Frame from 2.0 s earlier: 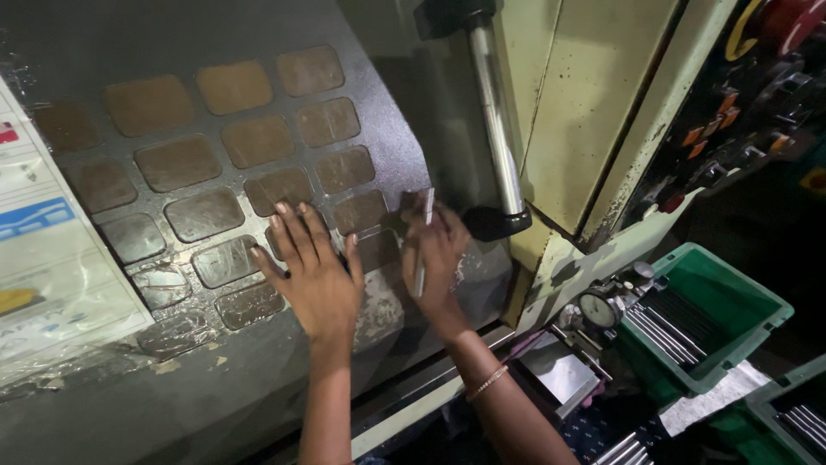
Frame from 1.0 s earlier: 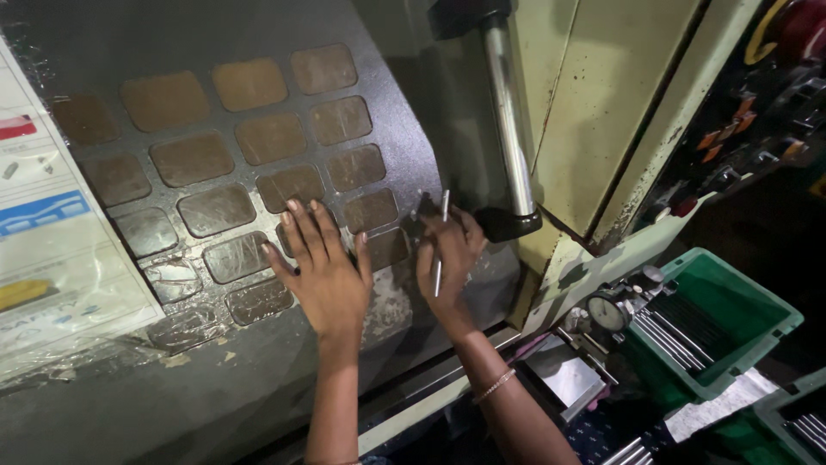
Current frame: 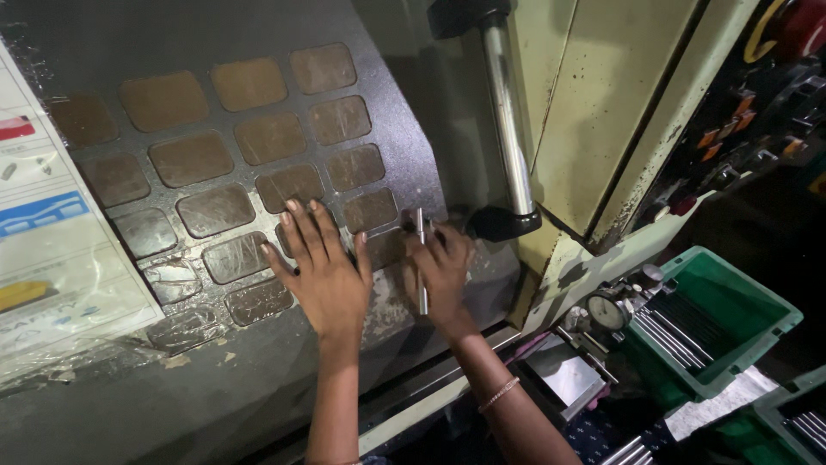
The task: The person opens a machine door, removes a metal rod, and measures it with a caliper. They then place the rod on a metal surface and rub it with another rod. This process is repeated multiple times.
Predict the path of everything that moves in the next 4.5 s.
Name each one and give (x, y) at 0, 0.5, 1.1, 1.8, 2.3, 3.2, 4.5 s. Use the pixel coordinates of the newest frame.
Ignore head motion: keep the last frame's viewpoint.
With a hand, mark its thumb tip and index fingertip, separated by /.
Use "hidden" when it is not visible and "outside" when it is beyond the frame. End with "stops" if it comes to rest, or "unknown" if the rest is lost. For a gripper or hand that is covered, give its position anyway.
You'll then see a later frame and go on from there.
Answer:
shiny metal rod: (421, 261) (439, 257) (419, 260) stops
right hand: (406, 263)/(409, 236) (423, 253)/(428, 232) (405, 261)/(402, 232) (412, 252)/(412, 233) (414, 250)/(412, 226) (413, 248)/(410, 223) (408, 252)/(405, 222)

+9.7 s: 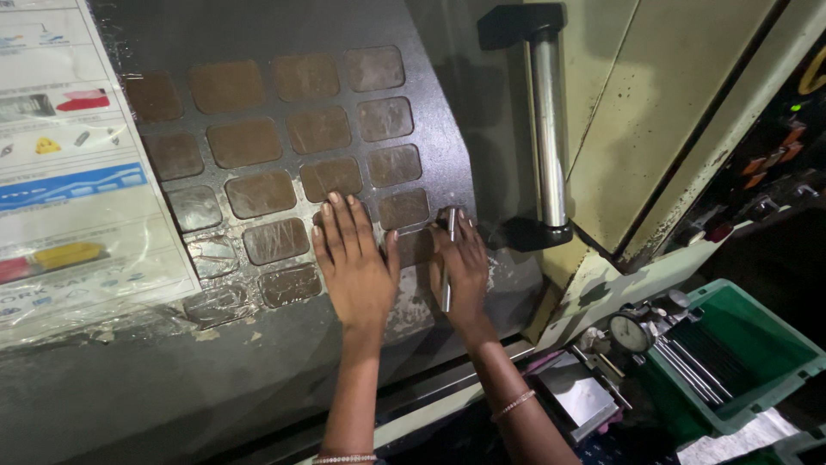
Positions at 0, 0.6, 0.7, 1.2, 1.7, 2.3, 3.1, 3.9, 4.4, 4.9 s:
gray sliding machine door with handle: (330, 180) (330, 180) (330, 180) (330, 175) (323, 174) (98, 223) outside outside stops
shiny metal rod: (449, 260) (497, 298) (543, 340) (641, 378) (643, 374) (545, 367) (322, 317) (275, 246) (238, 266) (258, 243)
left hand: (392, 231)/(347, 199) (393, 235)/(365, 199) (397, 241)/(383, 203) (558, 166)/(537, 163) (541, 173)/(534, 178) (373, 209)/(367, 212) (55, 307)/(46, 318) (62, 327)/(47, 327) (61, 326)/(51, 330) (65, 325)/(53, 324)
right hand: (438, 252)/(435, 225) (476, 274)/(476, 252) (515, 297)/(514, 277) (633, 354)/(601, 347) (630, 351)/(613, 349) (544, 337)/(531, 341) (340, 265)/(331, 288) (317, 201)/(298, 217) (260, 205)/(253, 220) (259, 231)/(266, 234)

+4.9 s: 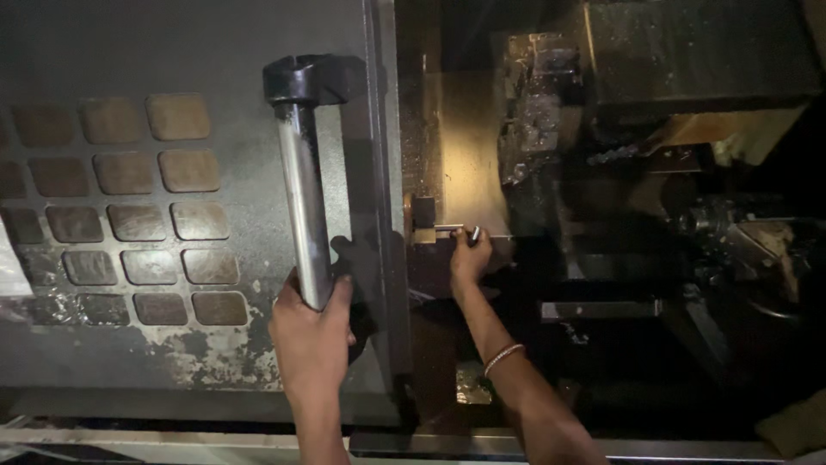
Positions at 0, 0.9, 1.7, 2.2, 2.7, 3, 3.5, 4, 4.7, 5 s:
gray sliding machine door with handle: (137, 222) (128, 225) (134, 222) (133, 219) (153, 250) (202, 244) (368, 214) (492, 193) (581, 238) (581, 238)
shiny metal rod: (475, 236) (481, 228) (446, 227) (452, 224) (452, 224) (452, 224) hidden hidden hidden hidden
shiny metal rod: (450, 227) (456, 225) (472, 223) (471, 304) (630, 392) (757, 445) outside outside outside outside
left hand: (344, 280)/(331, 274) (340, 279)/(331, 293) (340, 273)/(327, 282) (340, 270)/(335, 282) (338, 257)/(332, 274) (392, 252)/(383, 259) (611, 258)/(581, 236) (817, 260)/(761, 231) outside outside
right hand: (457, 219)/(462, 223) (454, 222)/(460, 221) (446, 211)/(448, 214) (452, 250)/(450, 262) (556, 325)/(558, 321) (622, 354)/(631, 358) outside outside outside outside

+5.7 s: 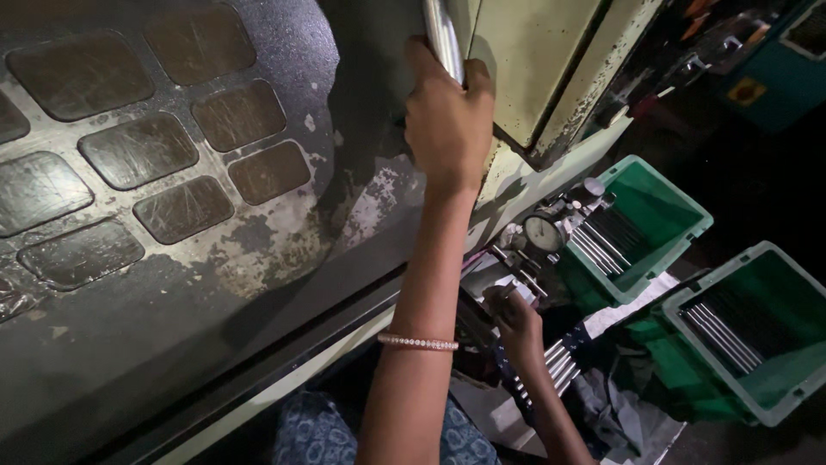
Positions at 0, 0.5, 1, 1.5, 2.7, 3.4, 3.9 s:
shiny metal rod: (514, 291) (518, 270) (513, 266) (511, 262) (516, 297) (478, 317) (453, 319)
left hand: (472, 66)/(426, 43) (471, 66)/(419, 42) (470, 67)/(422, 41) (469, 68)/(424, 45) (450, 295)/(436, 276) (405, 308)/(433, 312) (415, 313)/(427, 305)
right hand: (493, 315)/(492, 294) (503, 299)/(505, 278) (502, 287)/(506, 266) (503, 285)/(506, 268) (517, 304)/(522, 287) (461, 326)/(456, 317) (468, 328)/(464, 327)

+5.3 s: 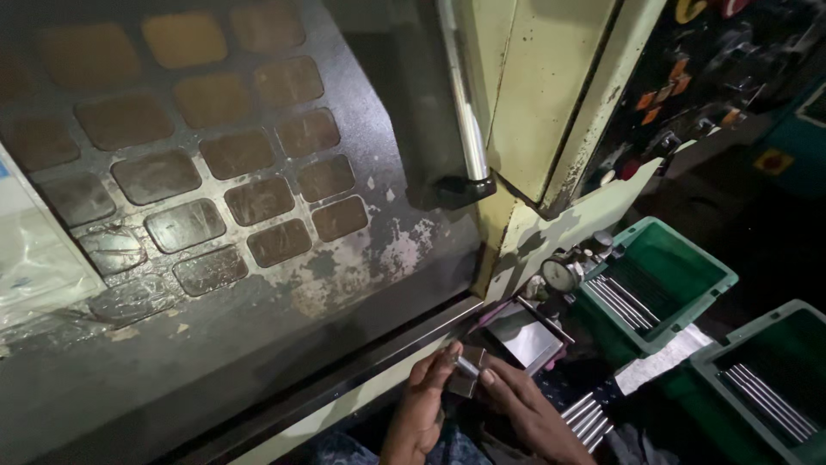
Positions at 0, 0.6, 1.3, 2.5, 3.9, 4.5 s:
shiny metal rod: (472, 369) (523, 350) (504, 341) (455, 352) (457, 342) (467, 354)
flat metal gauge block: (466, 373) (438, 376) (394, 362) (421, 405) (406, 383) hidden
flat metal gauge block: hidden (486, 348) (461, 360) (441, 369) (435, 365) (451, 378)
left hand: (448, 349)/(458, 351) (423, 342)/(435, 347) (364, 343)/(385, 361) (424, 348)/(436, 360) (388, 336)/(414, 341) (417, 343)/(421, 328)
right hand: (490, 376)/(475, 361) (497, 362)/(499, 378) (491, 353)/(479, 349) (469, 369)/(464, 361) (449, 363)/(447, 352) (467, 377)/(466, 372)

